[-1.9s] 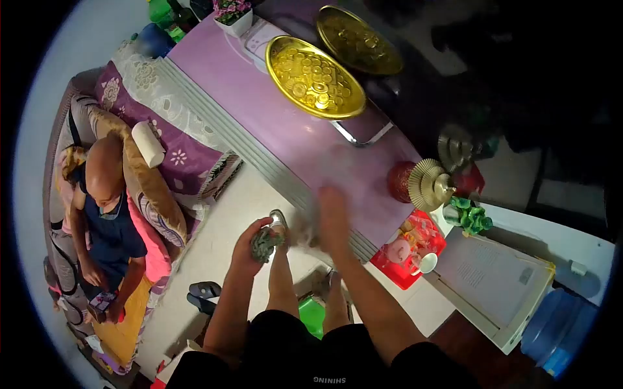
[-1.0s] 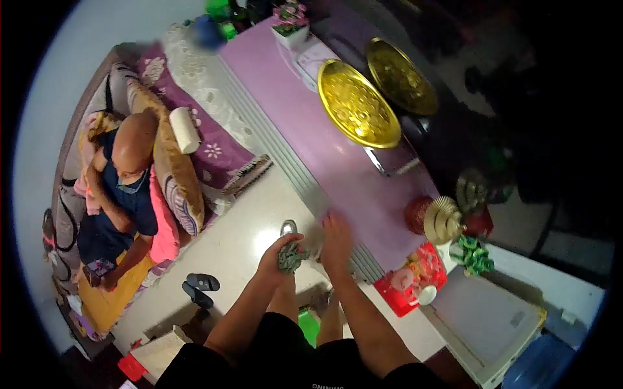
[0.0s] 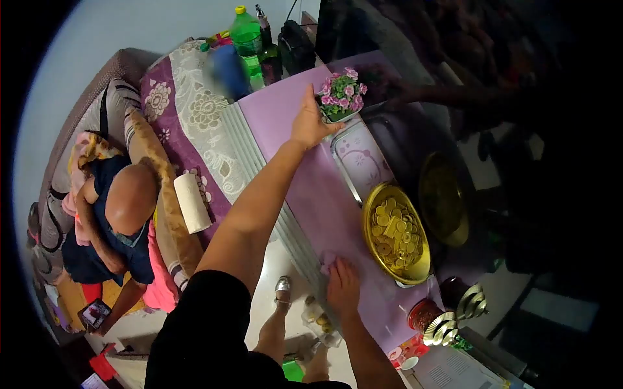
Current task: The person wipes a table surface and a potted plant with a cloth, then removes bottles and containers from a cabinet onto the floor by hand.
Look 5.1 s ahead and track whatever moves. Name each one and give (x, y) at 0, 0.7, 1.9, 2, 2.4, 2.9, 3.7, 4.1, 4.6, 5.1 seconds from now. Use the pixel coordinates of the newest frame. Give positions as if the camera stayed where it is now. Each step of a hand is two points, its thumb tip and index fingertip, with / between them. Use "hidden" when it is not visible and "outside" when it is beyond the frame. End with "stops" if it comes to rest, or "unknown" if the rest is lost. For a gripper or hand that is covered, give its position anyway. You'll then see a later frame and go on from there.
white pot of pink flowers: (341, 99) (246, 278) (243, 273) (241, 271) (240, 266) (239, 260) (221, 263) (248, 316) outside (270, 377)
purple cloth: (333, 263) (332, 270) (349, 149) (341, 145) (326, 117) (334, 96) (246, 141) (315, 252) (366, 348) (319, 369)
left hand: (341, 126)/(310, 85) (265, 304)/(230, 277) (252, 295)/(232, 262) (251, 291)/(231, 258) (248, 288)/(228, 253) (245, 278)/(229, 246) (231, 284)/(204, 248) (263, 342)/(232, 311) outside outside/(260, 378)
right hand: (332, 281)/(333, 265) (335, 283)/(335, 271) (347, 150)/(356, 141) (343, 147)/(351, 138) (320, 134)/(330, 115) (329, 91)/(349, 88) (248, 155)/(241, 148) (309, 268)/(302, 260) (369, 356)/(364, 353) (334, 365)/(321, 359)

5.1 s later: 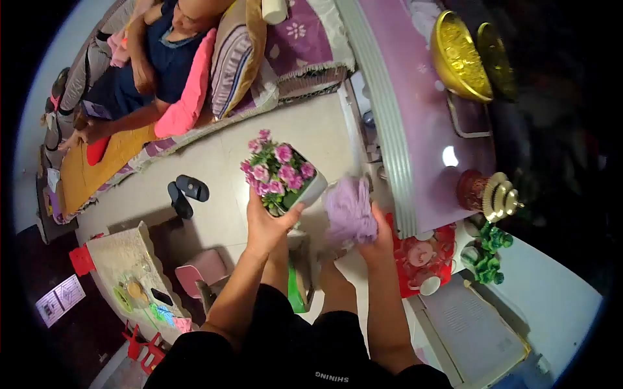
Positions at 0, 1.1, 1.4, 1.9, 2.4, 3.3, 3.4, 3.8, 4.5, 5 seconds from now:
white pot of pink flowers: (286, 180) (260, 179) (252, 214) (261, 225) (282, 221) (272, 207) (269, 207) (266, 204) (275, 207) (266, 206)
purple cloth: (349, 209) (309, 206) (295, 226) (276, 259) (309, 222) (294, 228) (290, 229) (285, 218) (298, 214) (293, 224)
crumpled gray-green rag: hidden (269, 205) (254, 239) (265, 248) (278, 242) (274, 229) (274, 228) (279, 228) (276, 228) (273, 228)
left hand: (301, 205)/(271, 175) (270, 200)/(253, 183) (251, 238)/(244, 206) (267, 247)/(261, 214) (279, 242)/(276, 206) (265, 224)/(270, 199) (266, 220)/(267, 197) (274, 217)/(263, 200) (286, 221)/(267, 205) (267, 221)/(258, 199)
right hand: (374, 203)/(357, 193) (313, 205)/(312, 200) (297, 227)/(297, 219) (282, 265)/(285, 250) (309, 211)/(304, 204) (297, 229)/(297, 214) (294, 231)/(296, 217) (287, 228)/(284, 221) (306, 211)/(305, 198) (309, 213)/(292, 200)

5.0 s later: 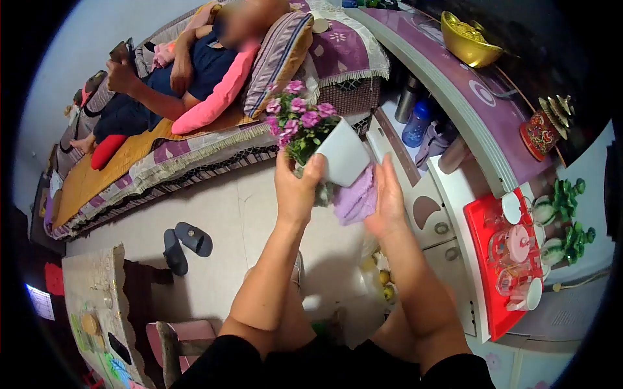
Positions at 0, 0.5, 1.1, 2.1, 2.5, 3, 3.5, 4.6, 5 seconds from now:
white pot of pink flowers: (319, 137) (343, 158) (338, 145) (350, 149) (364, 156) (358, 151) (321, 133) (318, 148) (359, 164)
purple cloth: (356, 195) (369, 215) (389, 159) (375, 182) (401, 200) (384, 195) (386, 176) (392, 165) (397, 192)
crumpled gray-green rag: (324, 194) (333, 221) (339, 202) (350, 212) (349, 213) (351, 211) (327, 188) (314, 205) (343, 222)
left hand: (321, 156)/(305, 140) (357, 209)/(343, 155) (349, 176)/(329, 148) (364, 186)/(339, 154) (360, 187)/(351, 155) (363, 181)/(344, 150) (327, 154)/(309, 142) (303, 171)/(317, 149) (357, 199)/(346, 155)
right hand: (386, 154)/(355, 149) (393, 154)/(361, 155) (403, 163)/(393, 151) (387, 161)/(392, 145) (412, 149)/(389, 146) (404, 155)/(389, 142) (422, 151)/(395, 144) (398, 161)/(402, 144) (404, 149)/(390, 141)

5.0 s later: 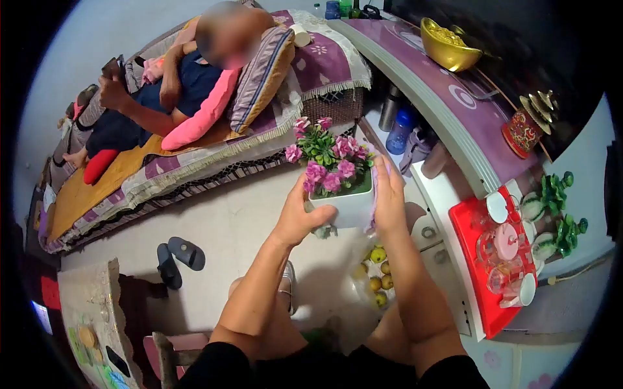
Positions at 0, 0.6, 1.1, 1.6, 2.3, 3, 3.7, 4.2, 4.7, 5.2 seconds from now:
white pot of pink flowers: (337, 175) (326, 156) (365, 157) (353, 175) (311, 161) (325, 159) (333, 165) (322, 161) (326, 164) (308, 156)
purple cloth: (376, 199) (362, 200) (387, 194) (381, 216) (471, 147) (375, 246) (550, 188) (401, 169) (502, 158) (472, 157)
crumpled gray-green rag: (324, 230) (333, 212) (347, 221) (332, 230) hidden hidden hidden (308, 215) (309, 216) (306, 210)
left hand: (335, 208)/(325, 166) (336, 180)/(314, 158) (355, 201)/(330, 165) (349, 211)/(333, 167) (304, 191)/(271, 153) (314, 189)/(286, 149) (328, 202)/(302, 153) (321, 195)/(307, 157) (323, 194)/(308, 160) (306, 180)/(303, 161)
right hand: (380, 158)/(367, 151) (371, 175)/(356, 165) (401, 163)/(390, 150) (384, 169)/(374, 164) (490, 177)/(506, 151) (416, 215)/(414, 188) (527, 179)/(540, 162) (433, 194)/(424, 174) (497, 157)/(509, 149) (484, 149)/(485, 140)

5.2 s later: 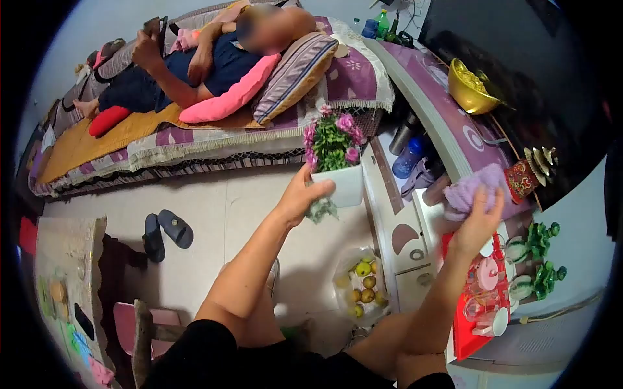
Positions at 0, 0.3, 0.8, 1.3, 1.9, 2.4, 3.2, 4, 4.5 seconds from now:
white pot of pink flowers: (335, 160) (337, 163) (314, 148) (346, 166) (354, 169) (363, 180) (359, 181) (329, 149) (359, 175)
purple cloth: (475, 192) (409, 186) (332, 202) (374, 196) (376, 207) (389, 217) (391, 179) (395, 210) (398, 193)
crumpled gray-green rag: (322, 209) (324, 214) (305, 191) (331, 220) (342, 223) (340, 227) (346, 230) (321, 201) (343, 224)
left hand: (330, 182)/(327, 165) (328, 181)/(339, 172) (303, 165)/(325, 161) (338, 191)/(349, 174) (353, 193)/(343, 175) (350, 201)/(349, 185) (359, 204)/(355, 184) (311, 162)/(328, 160) (349, 189)/(359, 180)
right hand: (486, 187)/(488, 180) (429, 184)/(431, 170) (340, 223)/(336, 201) (378, 192)/(387, 163) (391, 186)/(385, 174) (402, 179)/(388, 172) (399, 184)/(395, 168) (421, 192)/(414, 177) (397, 189)/(399, 173)

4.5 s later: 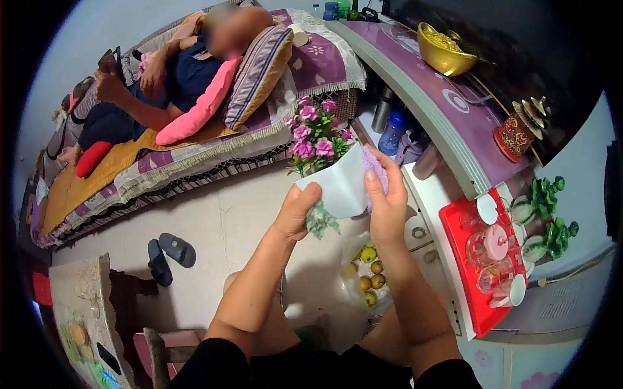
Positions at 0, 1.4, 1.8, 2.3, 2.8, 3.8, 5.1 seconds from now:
white pot of pink flowers: (328, 164) (334, 174) (327, 166) (311, 152) (319, 156) (259, 151) (347, 202)
purple cloth: (375, 175) (374, 192) (363, 185) (323, 219) (394, 183) (337, 243) hidden
crumpled gray-green rag: (320, 220) (318, 229) (322, 223) (315, 218) (307, 213) (274, 210) hidden
left hand: (317, 182)/(332, 169) (330, 201)/(329, 172) (326, 187)/(331, 174) (309, 169)/(314, 165) (298, 176)/(318, 165) (265, 173)/(257, 152) (345, 217)/(340, 200)
right hand: (372, 172)/(372, 153) (377, 171)/(370, 158) (369, 181)/(364, 161) (339, 209)/(329, 191) (405, 162)/(401, 147) (330, 213)/(327, 212) (352, 212)/(341, 217)

